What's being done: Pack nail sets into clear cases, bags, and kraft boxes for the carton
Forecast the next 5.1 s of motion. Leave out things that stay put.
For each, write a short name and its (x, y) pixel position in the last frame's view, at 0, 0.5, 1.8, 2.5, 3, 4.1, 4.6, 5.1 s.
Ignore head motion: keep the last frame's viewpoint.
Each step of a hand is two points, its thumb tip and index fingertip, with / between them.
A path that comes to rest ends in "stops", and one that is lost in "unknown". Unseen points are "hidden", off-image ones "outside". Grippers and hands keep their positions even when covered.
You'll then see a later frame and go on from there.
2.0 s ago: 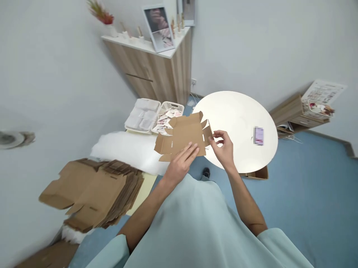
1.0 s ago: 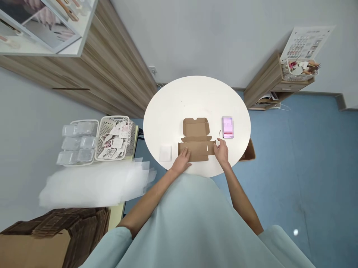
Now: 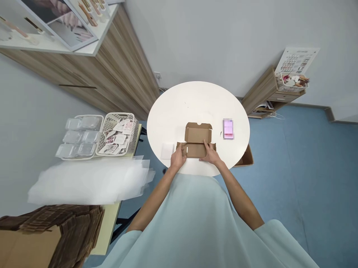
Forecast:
nail case in white foam bag: (167, 151) (167, 151) (167, 151) (167, 151) (167, 151) (168, 150) (175, 148) (198, 151)
left hand: (184, 155)/(183, 144) (182, 154)/(184, 146) (185, 151)/(185, 151) (186, 151)/(187, 151) (187, 154)/(189, 155) (171, 152)/(162, 152) (170, 152)/(170, 144) (192, 153)/(196, 145)
right hand: (199, 160)/(203, 139) (199, 159)/(203, 139) (198, 159)/(202, 139) (214, 153)/(214, 154) (210, 150)/(210, 154) (212, 154)/(213, 157) (212, 151)/(212, 152) (202, 154)/(200, 144)

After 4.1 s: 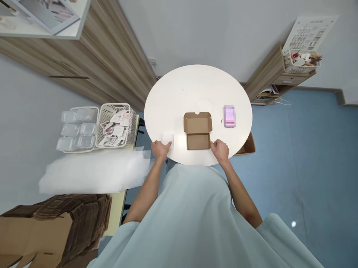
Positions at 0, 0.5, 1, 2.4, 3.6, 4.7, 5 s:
kraft cardboard box: (198, 132) (198, 132) (198, 129) (197, 129) (199, 133) (199, 138) (198, 141)
nail case in white foam bag: (168, 140) (174, 138) (197, 140) (199, 140) (199, 135) hidden hidden
left hand: (171, 142)/(161, 142) (170, 141)/(168, 134) (191, 142)/(196, 134) (194, 144)/(198, 140) (188, 131)/(184, 119) (186, 146)/(189, 139) (186, 151)/(191, 148)
right hand: (212, 142)/(213, 146) (212, 139)/(212, 141) (201, 142)/(199, 133) (203, 142)/(203, 140) (210, 130)/(212, 119) (212, 148)/(210, 142) (211, 153)/(208, 150)

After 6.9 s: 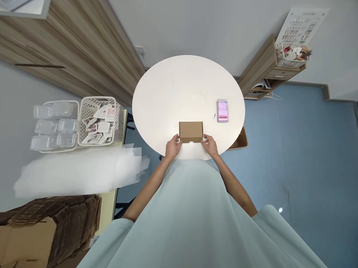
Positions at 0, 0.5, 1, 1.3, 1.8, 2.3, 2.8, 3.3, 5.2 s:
kraft cardboard box: (191, 132) (193, 140) (194, 142) (193, 142) (195, 144) (198, 149) (216, 160) (246, 171) (234, 136)
left hand: (180, 142)/(180, 134) (180, 139)/(179, 138) (182, 144)/(180, 141) (184, 146)/(181, 144) (185, 148)/(184, 145) (189, 156)/(186, 152) (207, 168)/(202, 162) (238, 178)/(229, 171) (235, 140)/(234, 139)
right hand: (202, 140)/(203, 135) (204, 137)/(204, 139) (204, 139)/(205, 142) (206, 138)/(205, 140) (207, 142)/(207, 142) (209, 153)/(209, 151) (230, 166)/(226, 160) (263, 177)/(259, 173) (233, 141)/(234, 140)

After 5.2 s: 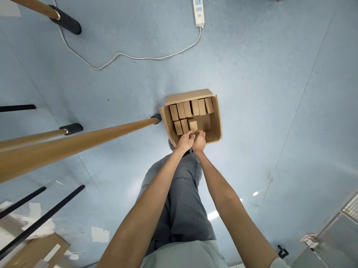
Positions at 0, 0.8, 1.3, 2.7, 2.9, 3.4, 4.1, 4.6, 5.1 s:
left hand: (194, 135)/(194, 131) (198, 174)/(197, 172) unknown
right hand: (193, 136)/(196, 132) (204, 170)/(206, 169) unknown

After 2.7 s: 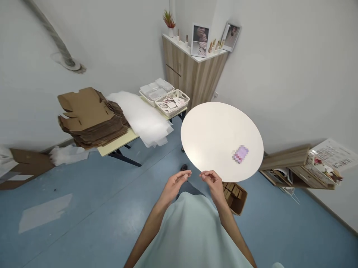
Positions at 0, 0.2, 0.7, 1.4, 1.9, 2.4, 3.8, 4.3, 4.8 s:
press-on nail set card: hidden hidden hidden hidden (166, 105) (176, 102) (195, 116) (193, 116) (192, 114)
left hand: (188, 173)/(192, 171) (178, 153)/(181, 153) (167, 114)/(169, 117) (167, 106)/(170, 104) (167, 105)/(168, 108) (174, 97)/(174, 102) (198, 110)/(199, 115) (192, 111)/(194, 113) (190, 105)/(195, 111)
right hand: (203, 174)/(204, 176) (192, 155)/(194, 158) (184, 121)/(186, 125) (181, 107)/(181, 111) (178, 107)/(179, 112) (182, 105)/(183, 109) (192, 119)/(192, 122) stops

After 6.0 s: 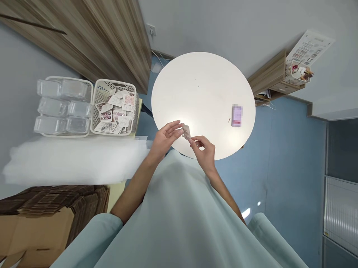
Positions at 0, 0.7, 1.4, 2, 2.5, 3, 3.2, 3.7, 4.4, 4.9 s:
press-on nail set card: (186, 132) (185, 131) (189, 139) (186, 140) (165, 134) (166, 133) (168, 133) (151, 130) hidden hidden
left hand: (185, 131)/(182, 122) (180, 130)/(177, 121) (185, 137)/(183, 129) (182, 140)/(179, 131) (163, 132)/(161, 127) (149, 130)/(149, 128) (139, 131)/(141, 129) (88, 124)/(90, 119) (87, 117)/(73, 107) (88, 114)/(71, 103)
right hand: (191, 139)/(190, 141) (195, 133)/(193, 135) (197, 136)/(196, 140) (192, 137)/(192, 141) (167, 143)/(168, 125) (168, 137)/(166, 123) (170, 137)/(170, 123) (147, 128)/(146, 129) (123, 132)/(122, 134) (134, 135)/(132, 137)

